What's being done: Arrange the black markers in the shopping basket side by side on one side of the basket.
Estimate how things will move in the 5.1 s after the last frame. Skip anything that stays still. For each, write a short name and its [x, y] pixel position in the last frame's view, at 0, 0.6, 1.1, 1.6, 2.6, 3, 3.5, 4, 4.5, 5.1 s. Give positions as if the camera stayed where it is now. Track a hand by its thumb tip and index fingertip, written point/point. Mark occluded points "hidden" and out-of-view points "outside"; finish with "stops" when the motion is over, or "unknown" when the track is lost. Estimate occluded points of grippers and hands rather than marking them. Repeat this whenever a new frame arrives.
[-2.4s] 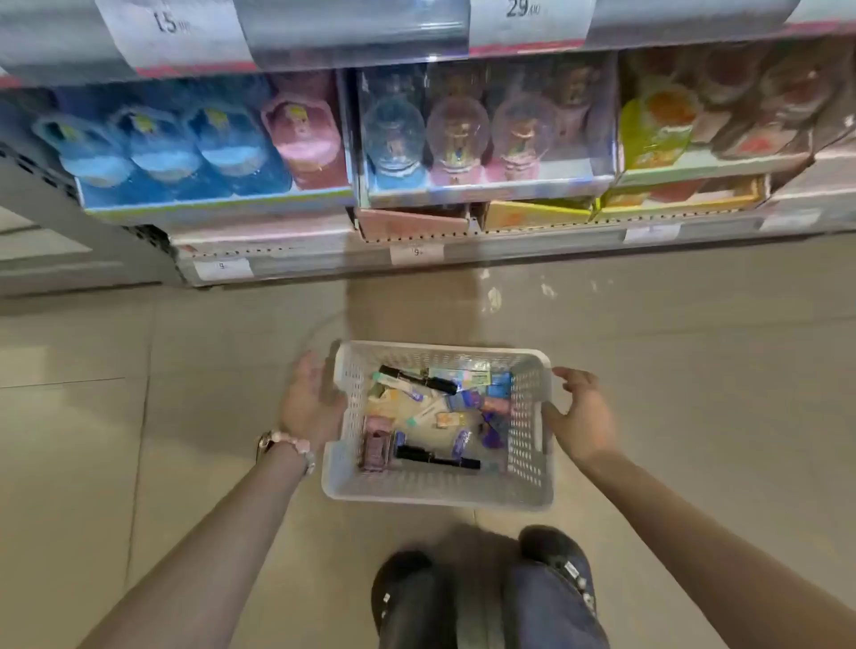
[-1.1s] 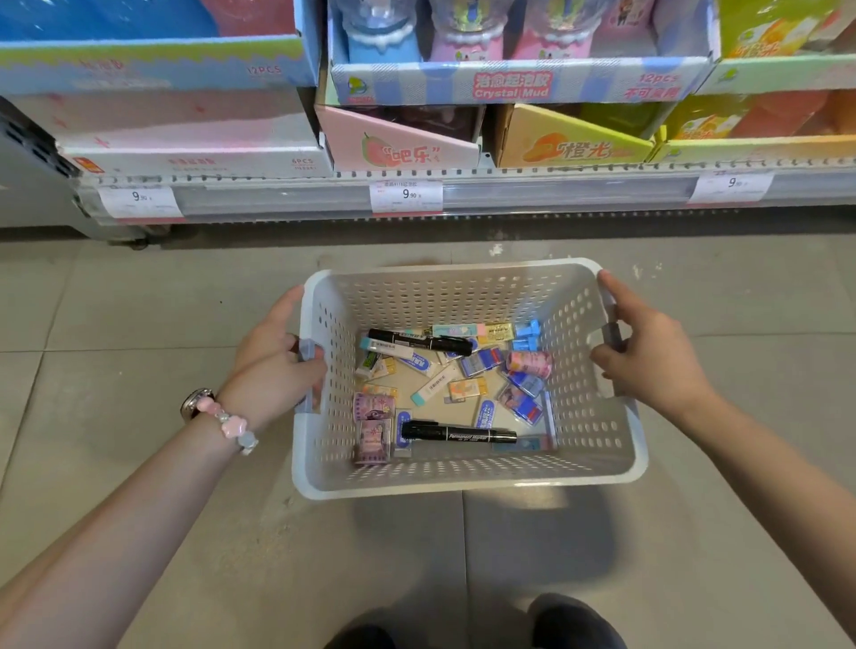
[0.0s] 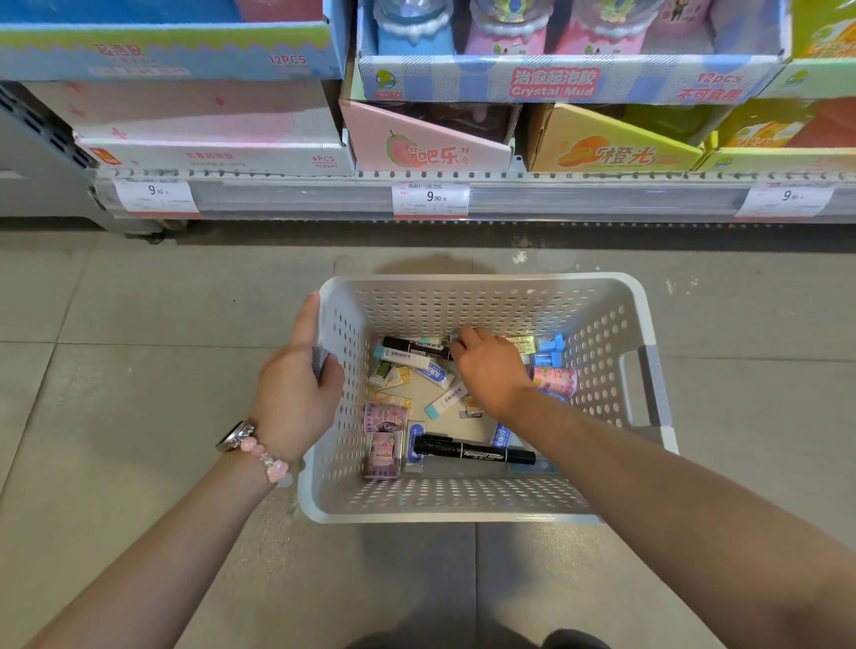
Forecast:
black marker: [431, 351] [432, 369] [418, 367] [419, 402] [423, 346] stops
black marker: [475, 451] [475, 451] [475, 451] [475, 451] [475, 451] [475, 451] [475, 451] [475, 451] [461, 457] [417, 350]
left hand: [328, 355]/[315, 289] [330, 356]/[317, 289] [328, 355]/[317, 291] [331, 353]/[321, 287] [330, 353]/[316, 288] [332, 351]/[314, 288] [337, 372]/[340, 341] [335, 368]/[336, 336] [336, 369]/[341, 345] [336, 369]/[342, 345]
right hand: [478, 371]/[461, 344] [479, 370]/[450, 342] [447, 369]/[426, 335] [445, 404]/[426, 370] [464, 386]/[461, 372] [467, 378]/[457, 360] [479, 386]/[465, 377] [474, 357]/[455, 335] [453, 455]/[455, 435] [406, 358]/[417, 349]

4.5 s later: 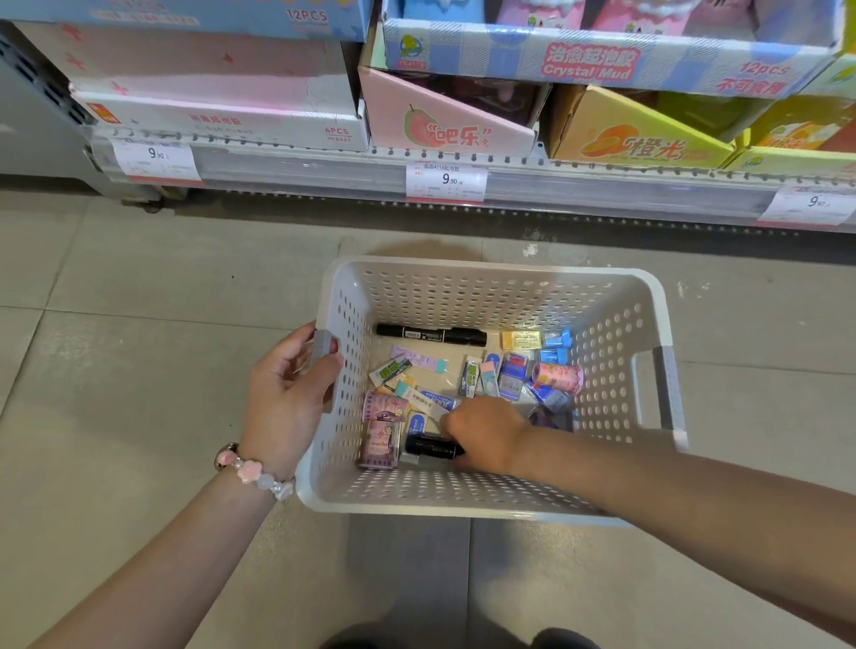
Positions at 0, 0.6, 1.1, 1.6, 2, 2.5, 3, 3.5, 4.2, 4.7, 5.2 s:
black marker: [461, 451] [424, 339] [427, 343] [421, 360] [426, 386] [427, 343] stops
right hand: [452, 448]/[454, 427] [411, 347]/[422, 338] [427, 356]/[427, 341] [442, 380]/[419, 346] [446, 400]/[419, 367] [468, 356]/[440, 331] [465, 368]/[476, 347] [462, 350]/[485, 330] [457, 372]/[492, 343] [453, 349]/[488, 352] [460, 361]/[480, 373]

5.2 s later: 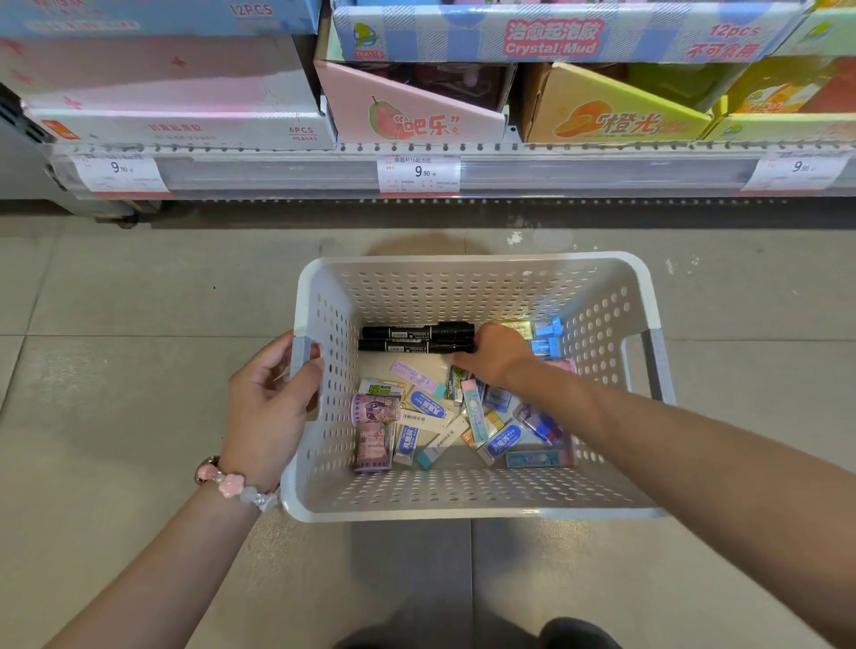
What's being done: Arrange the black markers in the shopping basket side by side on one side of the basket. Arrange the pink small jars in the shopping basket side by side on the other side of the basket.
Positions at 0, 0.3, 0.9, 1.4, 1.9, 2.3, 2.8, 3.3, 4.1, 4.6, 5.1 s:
small pink jar with pink lid: [560, 368] [560, 368] [560, 368] [560, 368] [549, 416] [524, 361] [527, 340] [505, 335] [490, 333] stops
small pink jar with lilac lid: [374, 408] [374, 408] [374, 408] [374, 408] [374, 408] [374, 408] [374, 408] [374, 408] [374, 408] [371, 410] [546, 341]
right hand: [449, 357]/[470, 367] [514, 362]/[510, 322] [516, 380]/[502, 348] [526, 371]/[495, 355] [545, 404]/[539, 390] [513, 358]/[523, 349] [517, 336]/[521, 330] [489, 346]/[508, 324] [441, 387]/[438, 380] [361, 404]/[363, 383] [534, 339]/[547, 331]

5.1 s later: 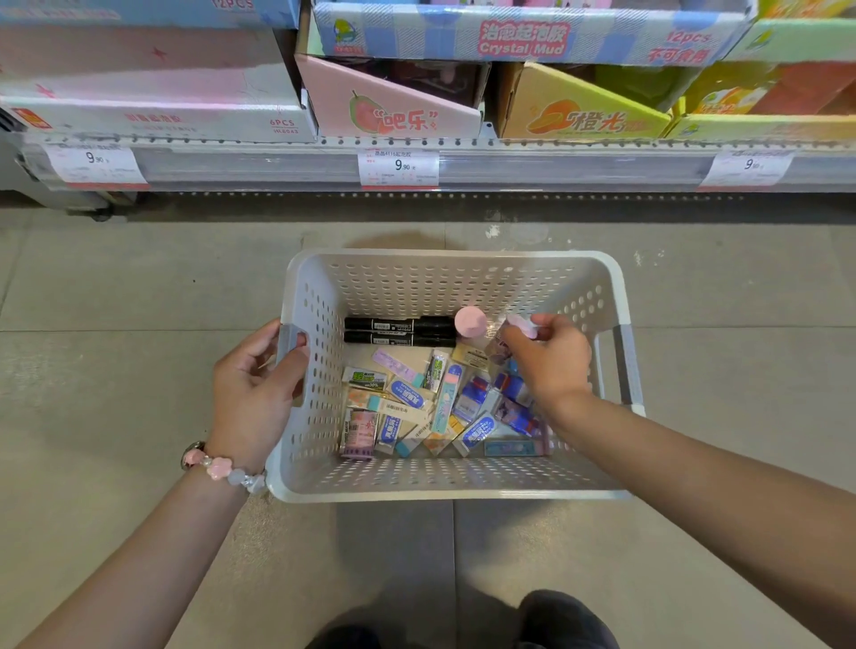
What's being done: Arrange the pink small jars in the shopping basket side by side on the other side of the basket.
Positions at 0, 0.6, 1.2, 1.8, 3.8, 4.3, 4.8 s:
small pink jar with lilac lid: [522, 328] [511, 325] [501, 322] stops
small pink jar with purple lid: [358, 434] [358, 434] [358, 434] [357, 437] [535, 329] stops
right hand: [510, 326]/[523, 318] [504, 329]/[515, 309] [480, 334]/[513, 318] [368, 417]/[335, 401] [528, 329]/[530, 328] unknown

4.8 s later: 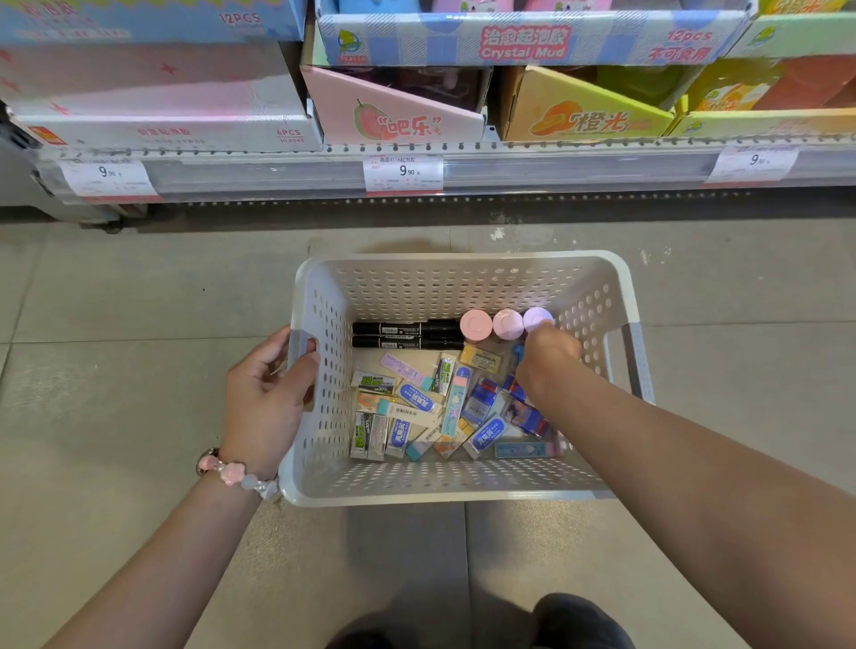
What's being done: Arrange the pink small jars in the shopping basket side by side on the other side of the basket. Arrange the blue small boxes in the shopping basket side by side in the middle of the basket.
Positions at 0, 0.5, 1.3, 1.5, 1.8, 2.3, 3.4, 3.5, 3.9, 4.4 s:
small blue and white box: [397, 435] [397, 435] [397, 435] [397, 435] [397, 435] [381, 412] [371, 356] [371, 354] [374, 355] [366, 358]

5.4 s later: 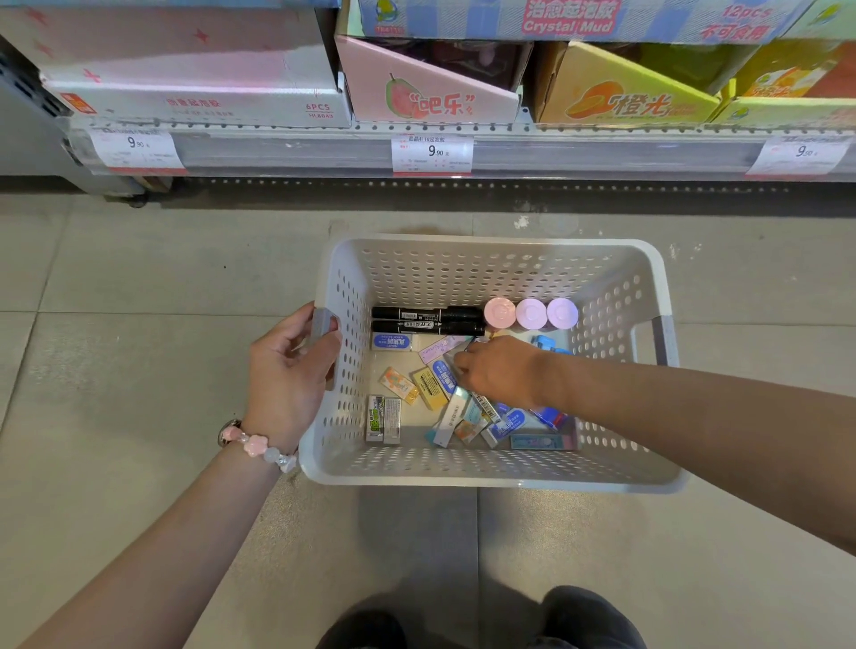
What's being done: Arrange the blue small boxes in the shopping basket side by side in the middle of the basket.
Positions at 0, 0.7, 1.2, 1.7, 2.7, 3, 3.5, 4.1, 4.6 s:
small blue and white box: [504, 427] [507, 416] [383, 379] [397, 375] [392, 357] stops
small blue and white box: [445, 377] [445, 377] [445, 377] [445, 377] [445, 377] [445, 377] [445, 377] [443, 388] [397, 337]
right hand: [492, 374]/[464, 371] [502, 403]/[486, 390] [384, 355]/[392, 367] [400, 358]/[408, 375] [430, 360]/[418, 361] [441, 371]/[425, 368] [522, 409]/[500, 404] [447, 396]/[462, 385] [405, 341]/[413, 327]

